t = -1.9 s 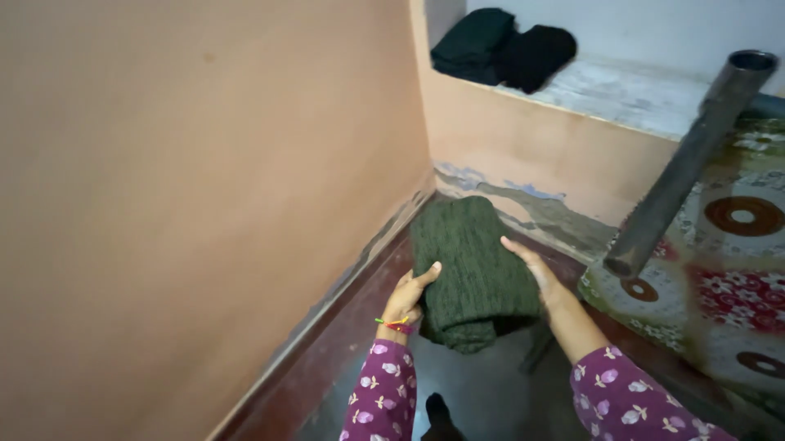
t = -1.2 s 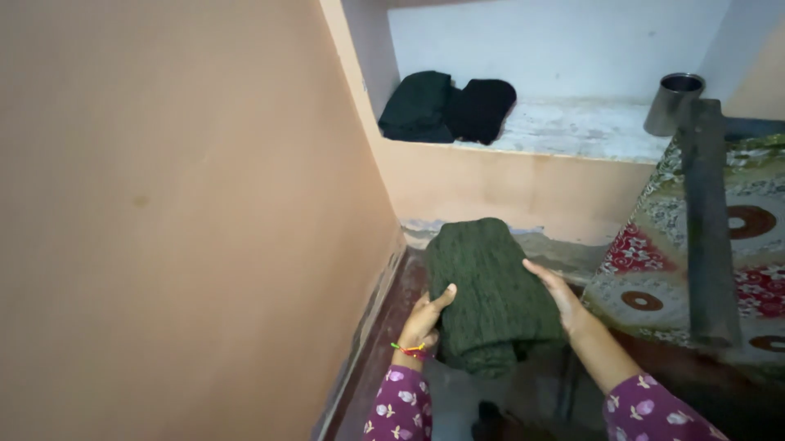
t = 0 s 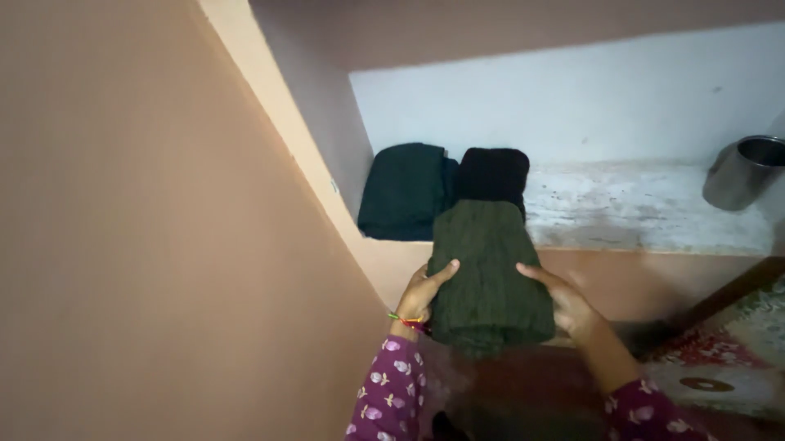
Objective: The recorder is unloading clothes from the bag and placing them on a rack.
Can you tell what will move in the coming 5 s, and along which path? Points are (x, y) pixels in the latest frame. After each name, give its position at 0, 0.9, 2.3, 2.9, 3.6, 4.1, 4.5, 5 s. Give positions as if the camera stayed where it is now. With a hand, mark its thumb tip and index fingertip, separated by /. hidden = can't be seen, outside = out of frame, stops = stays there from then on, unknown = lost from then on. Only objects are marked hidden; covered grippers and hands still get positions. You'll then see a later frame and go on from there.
folded olive green garment: (488, 274) (417, 185) (390, 187) stops
left hand: (456, 262)/(455, 261) (398, 170)/(369, 161) (382, 199)/(372, 176) (415, 165)/(404, 147) (436, 189)/(413, 167) (411, 176)/(390, 155) (408, 182)/(391, 163) (410, 182)/(396, 161)
right hand: (522, 265)/(505, 267) (426, 184)/(430, 182) (377, 183)/(379, 161) (416, 170)/(424, 150) (444, 208)/(463, 188) (456, 227)/(473, 209) stops

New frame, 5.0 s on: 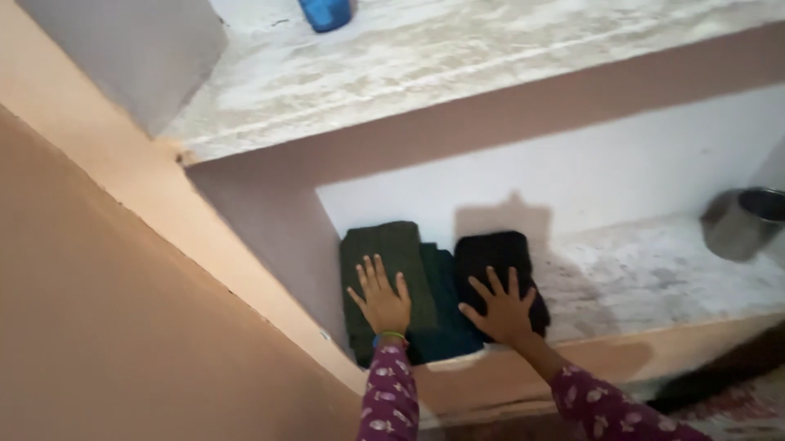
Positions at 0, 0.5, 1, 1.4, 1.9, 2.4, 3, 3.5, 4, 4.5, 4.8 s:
left hand: (398, 275)/(375, 256) (498, 309)/(472, 279) (629, 370)/(611, 325) outside outside outside outside outside unknown
right hand: (463, 310)/(473, 279) (508, 313)/(508, 285) (634, 383)/(656, 350) outside outside outside unknown

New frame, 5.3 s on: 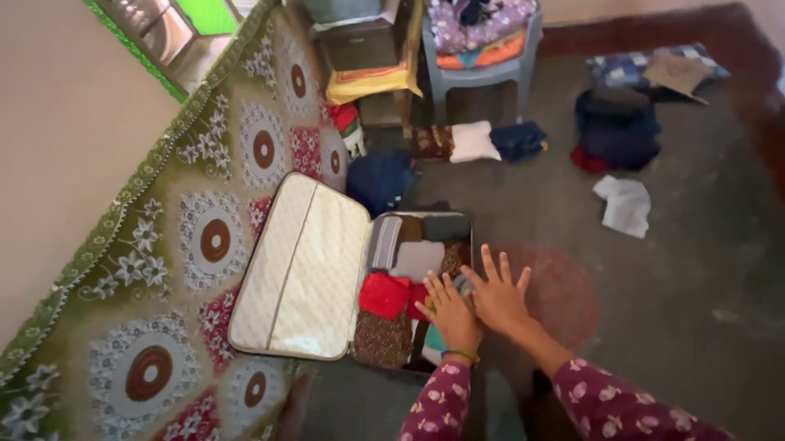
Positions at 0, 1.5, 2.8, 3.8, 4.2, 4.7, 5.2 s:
folded grey striped cloth: (385, 243) (385, 243) (385, 260) (405, 269) (404, 281) (399, 269) (405, 272)
left hand: (467, 288)/(443, 271) (421, 251)/(400, 245) (403, 277)/(385, 274) (392, 286)/(391, 277) (400, 289)/(392, 282) (399, 293)/(395, 286) (417, 289)/(410, 283)
right hand: (472, 295)/(465, 267) (425, 253)/(413, 242) (391, 257)/(392, 252) (408, 249)/(402, 258) (405, 264)/(397, 269) (405, 262)/(397, 262) (409, 264)/(401, 263)

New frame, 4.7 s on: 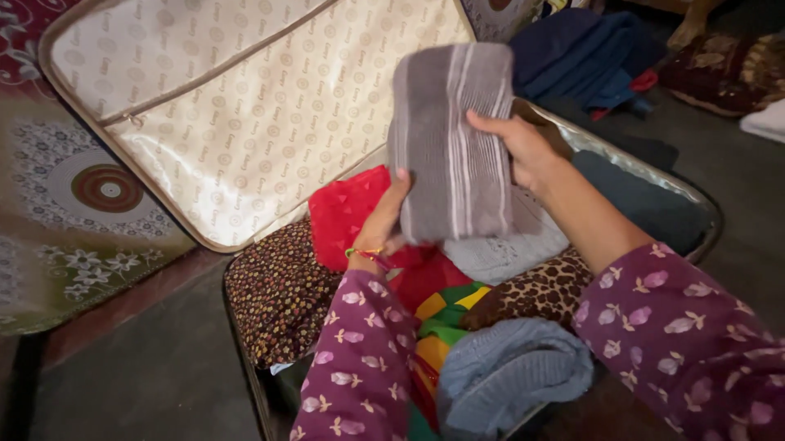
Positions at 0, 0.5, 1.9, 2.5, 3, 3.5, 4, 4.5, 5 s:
folded grey striped cloth: (454, 141) (463, 155) hidden hidden hidden hidden hidden hidden hidden
left hand: (400, 169)/(419, 166) (446, 194)/(450, 179) unknown
right hand: (471, 117)/(458, 117) (481, 142)/(468, 135) unknown

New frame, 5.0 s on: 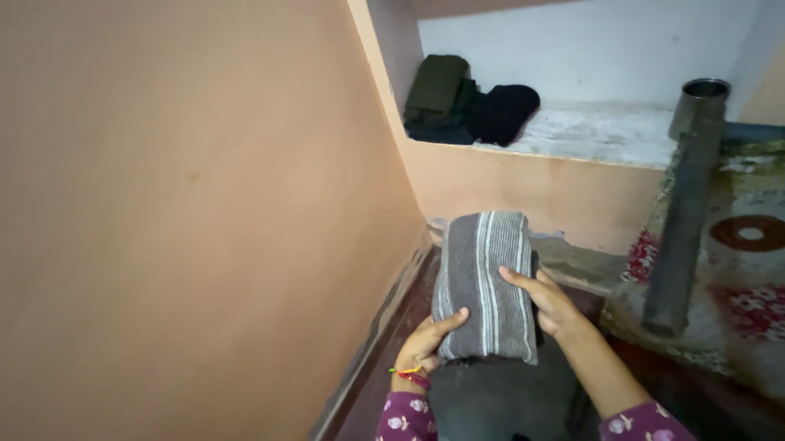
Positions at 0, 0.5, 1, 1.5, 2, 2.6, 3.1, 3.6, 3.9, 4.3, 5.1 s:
folded grey striped cloth: (486, 287) (444, 210) (440, 173) (431, 126) (446, 130) (430, 118) stops
left hand: (464, 313)/(472, 305) (423, 228)/(435, 229) (419, 180)/(432, 189) (411, 131)/(425, 143) (436, 144)/(419, 139) (444, 134)/(439, 118) (444, 131)/(440, 110) (448, 127)/(444, 117) (447, 129)/(443, 118) (447, 132)/(444, 116) (429, 148)/(432, 130)
right hand: (504, 270)/(498, 263) (460, 196)/(461, 194) (457, 164)/(467, 169) (447, 116)/(457, 122) (460, 123)/(467, 129) (448, 130)/(458, 117) (461, 147)/(461, 134) (464, 143)/(469, 134) (460, 145)/(466, 135) (468, 146)/(473, 137) (438, 155)/(453, 140)

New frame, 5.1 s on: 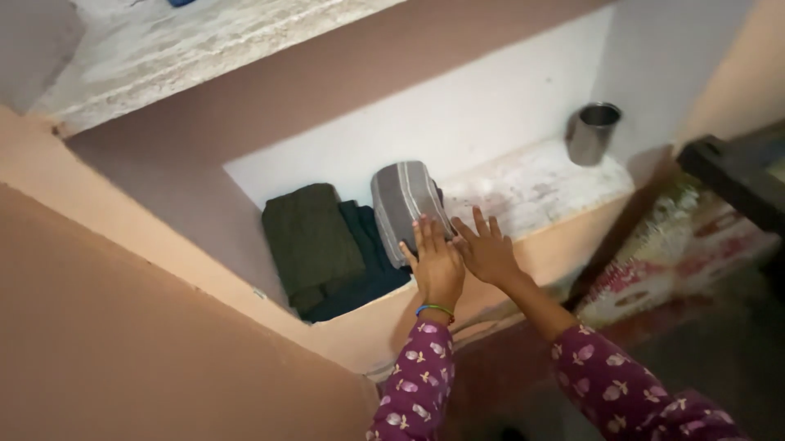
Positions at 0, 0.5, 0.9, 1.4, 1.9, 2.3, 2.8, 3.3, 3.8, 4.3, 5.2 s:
left hand: (452, 244)/(436, 222) (526, 296)/(504, 264) (671, 355)/(646, 313) outside outside outside outside outside outside outside outside
right hand: (455, 245)/(454, 218) (530, 299)/(536, 265) (669, 360)/(692, 331) outside outside outside outside outside outside outside outside

